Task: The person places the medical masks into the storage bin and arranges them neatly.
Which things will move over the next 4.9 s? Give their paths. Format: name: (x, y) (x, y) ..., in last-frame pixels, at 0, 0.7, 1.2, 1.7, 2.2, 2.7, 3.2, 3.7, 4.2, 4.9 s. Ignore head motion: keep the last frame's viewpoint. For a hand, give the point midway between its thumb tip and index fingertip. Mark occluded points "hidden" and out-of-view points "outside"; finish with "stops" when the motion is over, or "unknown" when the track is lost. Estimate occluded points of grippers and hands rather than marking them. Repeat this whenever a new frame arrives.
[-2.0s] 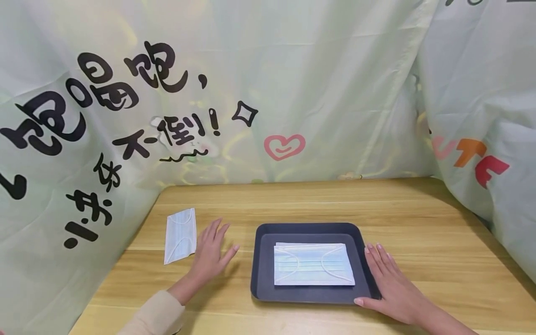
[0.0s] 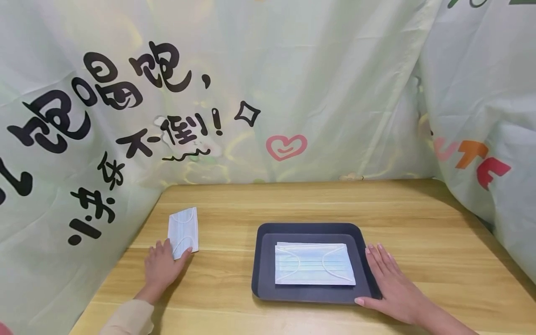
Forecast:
light blue medical mask: (183, 233) (183, 232) (183, 232) (181, 232) (182, 229) (181, 223) (181, 219) (186, 217) (199, 216) (217, 220)
left hand: (181, 247) (177, 253) (178, 257) (178, 258) (173, 247) (171, 235) (170, 228) (175, 222) (187, 220) (197, 218)

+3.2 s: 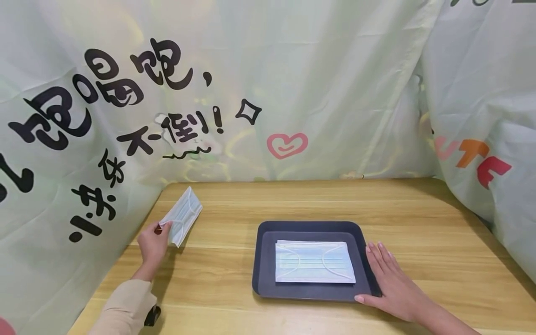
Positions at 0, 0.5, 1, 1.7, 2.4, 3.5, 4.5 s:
light blue medical mask: (182, 217) (186, 215) (200, 214) (218, 218) (236, 220) (273, 231) (308, 252)
left hand: (170, 226) (176, 220) (188, 218) (198, 216) (212, 218) (248, 227) (286, 244)

